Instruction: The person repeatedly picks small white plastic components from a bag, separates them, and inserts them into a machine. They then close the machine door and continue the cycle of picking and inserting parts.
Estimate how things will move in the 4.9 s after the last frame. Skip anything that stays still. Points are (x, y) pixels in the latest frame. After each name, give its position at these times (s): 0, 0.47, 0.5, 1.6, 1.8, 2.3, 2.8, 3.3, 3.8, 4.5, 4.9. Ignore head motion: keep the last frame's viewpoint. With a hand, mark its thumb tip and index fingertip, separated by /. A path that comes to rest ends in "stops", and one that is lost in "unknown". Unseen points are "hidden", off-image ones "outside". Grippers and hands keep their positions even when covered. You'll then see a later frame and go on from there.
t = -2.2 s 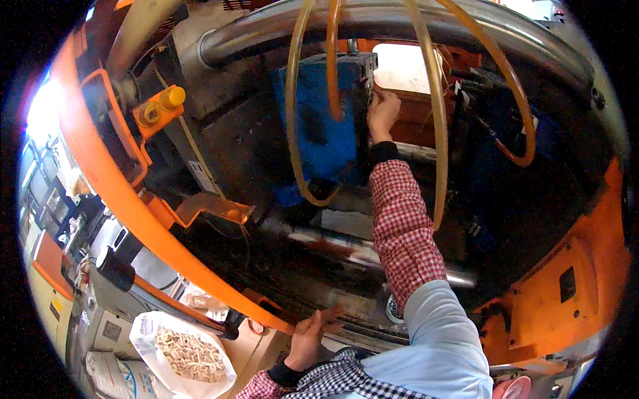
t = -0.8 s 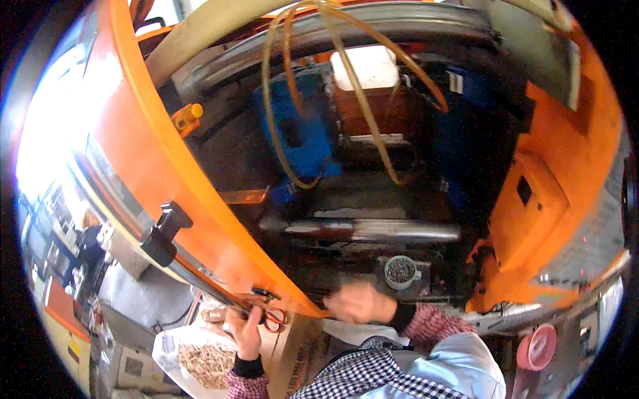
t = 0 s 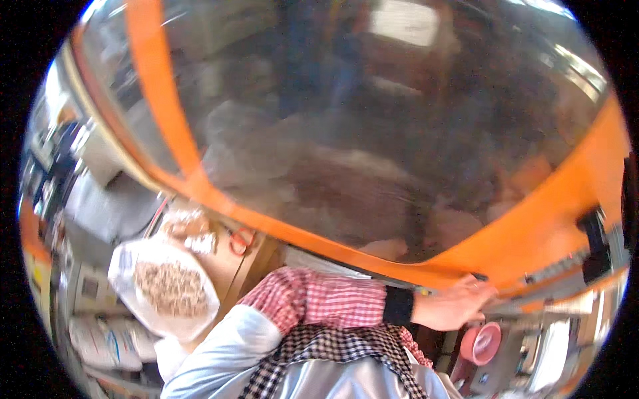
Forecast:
orange sliding machine door with window: (359, 150) (335, 167) (324, 166) (221, 219) stops
white plastic runner with round parts: hidden hidden hidden (167, 297) (166, 303) (218, 314) (173, 309) (173, 302) (178, 313) (171, 318) (201, 316)
left hand: (480, 317)/(494, 293) (489, 313)/(500, 287) (484, 308)/(492, 285) (179, 307)/(181, 302) (171, 307)/(175, 301) (196, 322)/(189, 311) (179, 317)/(179, 312) (183, 317)/(180, 312) (180, 319)/(187, 317) (176, 321)/(180, 321) (195, 330)/(186, 322)
right hand: (361, 302)/(363, 300) (325, 288)/(326, 283) (317, 288)/(316, 283) (165, 287)/(169, 288) (184, 294)/(169, 290) (197, 292)/(199, 301) (195, 306)/(189, 307) (165, 284)/(153, 279) (186, 304)/(170, 305) (181, 310)/(170, 311) (202, 320)/(203, 325)

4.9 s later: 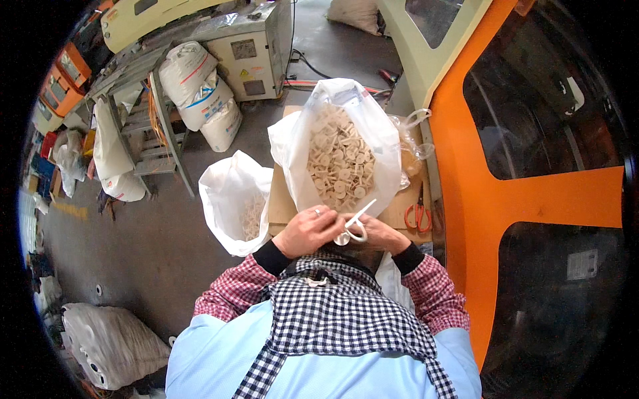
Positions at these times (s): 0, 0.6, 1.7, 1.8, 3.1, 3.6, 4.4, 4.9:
orange sliding machine door with window: (547, 304) (547, 304) (547, 304) (547, 304) (578, 355) (590, 301) (554, 180) (544, 185)
white plastic runner with round parts: (352, 227) (287, 210) hidden hidden hidden hidden hidden hidden
left hand: (335, 229)/(342, 217) (293, 215)/(291, 214) (234, 216)/(233, 217) (233, 212)/(233, 213) outside (468, 362)/(489, 355) (503, 259)/(512, 228) (488, 313)/(482, 325)
right hand: (343, 227)/(336, 229) (364, 155)/(358, 155) (371, 218)/(365, 220) (368, 221)/(364, 223) (412, 337)/(412, 334) (424, 350)/(423, 347) (472, 334)/(473, 330) (481, 336)/(487, 331)

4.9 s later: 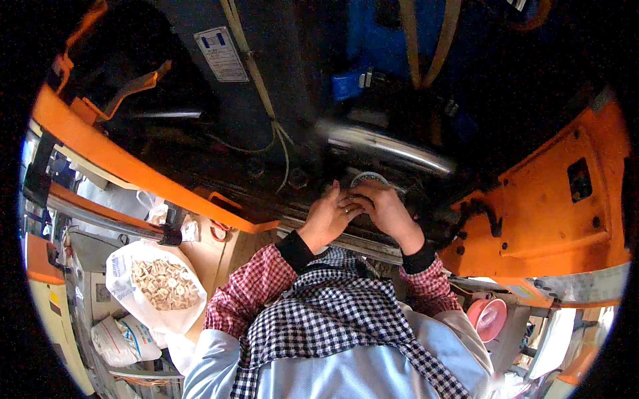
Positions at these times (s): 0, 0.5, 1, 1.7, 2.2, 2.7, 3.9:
left hand: (333, 182)/(354, 188) (339, 188)/(356, 188) (318, 203)/(343, 205) (326, 227)/(337, 228) (316, 230)/(321, 235) (310, 233)/(314, 238) (308, 232)/(314, 235)
right hand: (360, 200)/(355, 190) (380, 194)/(375, 184) (375, 201)/(373, 192) (347, 204)/(352, 197) (321, 234)/(323, 225) (319, 232)/(319, 226) (329, 198)/(329, 190)

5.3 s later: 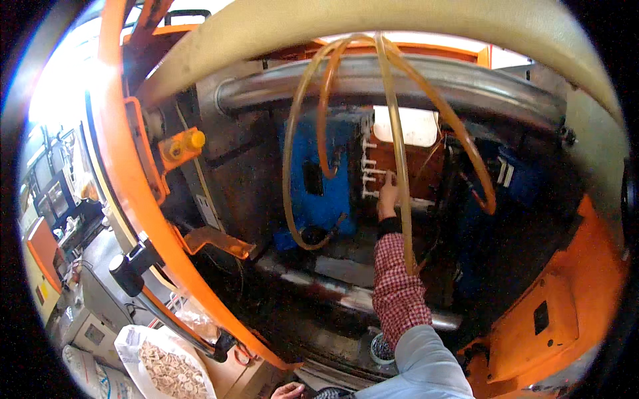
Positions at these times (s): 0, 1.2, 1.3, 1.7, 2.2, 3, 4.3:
left hand: (302, 384)/(304, 387) outside (247, 398)/outside (324, 363)/(329, 360) (317, 354)/(326, 351) (313, 350)/(322, 345) (313, 315)/(326, 318)
right hand: (388, 172)/(390, 173) (219, 396)/(218, 390) (248, 398)/(251, 395) (344, 350)/(344, 345) (361, 200)/(364, 200) (357, 195)/(358, 191) (324, 325)/(324, 318)

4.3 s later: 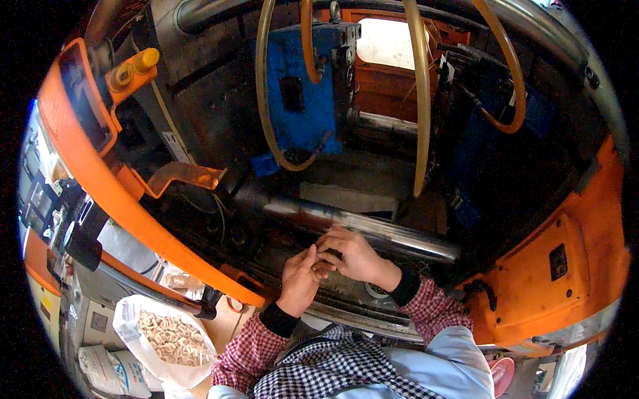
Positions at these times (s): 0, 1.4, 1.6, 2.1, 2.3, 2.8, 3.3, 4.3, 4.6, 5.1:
left hand: (310, 246)/(324, 248) (307, 258)/(316, 260) (306, 258)/(315, 260) (306, 250)/(316, 256) (307, 241)/(318, 253) (311, 253)/(325, 256) (309, 264)/(322, 268) (304, 250)/(316, 256) (307, 251)/(321, 256) (311, 264)/(328, 269)
right hand: (322, 257)/(322, 249) (358, 96)/(365, 89) (352, 96)/(360, 89) (351, 117)/(358, 100) (319, 243)/(319, 234) (351, 134)/(352, 131) (358, 84)/(365, 75) (321, 203)/(321, 191) (323, 258)/(320, 250) (366, 81)/(367, 79)

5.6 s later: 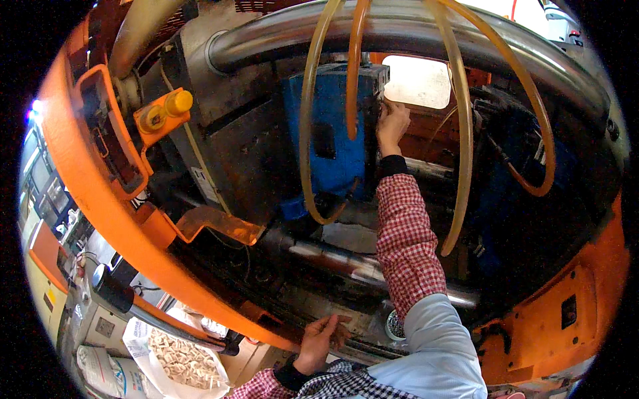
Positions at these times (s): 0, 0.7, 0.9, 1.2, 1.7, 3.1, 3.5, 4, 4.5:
orange sliding machine door with window: (125, 244) (123, 184) (124, 177) (151, 184) (294, 236) (256, 347) stops
white plastic runner with round parts: hidden hidden hidden hidden hidden (220, 374) (187, 383) (195, 390) (195, 391)
left hand: (334, 315)/(349, 320) (205, 331)/(182, 315) (227, 327)/(227, 323) (286, 370)/(286, 360) outside/(467, 386) outside (195, 385)/(204, 386) (195, 393)/(201, 391) (199, 396)/(205, 394)
right hand: (384, 105)/(386, 100) (387, 137)/(394, 114) (338, 283)/(330, 276) (333, 386)/(327, 379) (326, 386)/(324, 380) (226, 373)/(228, 370) (214, 386)/(203, 384) (217, 397)/(202, 384) (221, 397)/(215, 388)

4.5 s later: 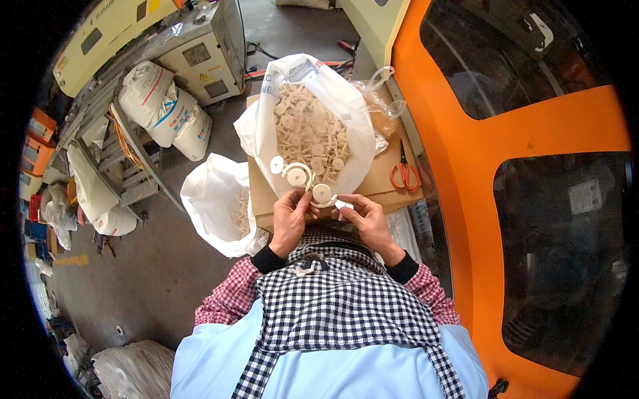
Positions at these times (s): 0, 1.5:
right hand: (340, 214)/(338, 198) (327, 197)/(326, 187)

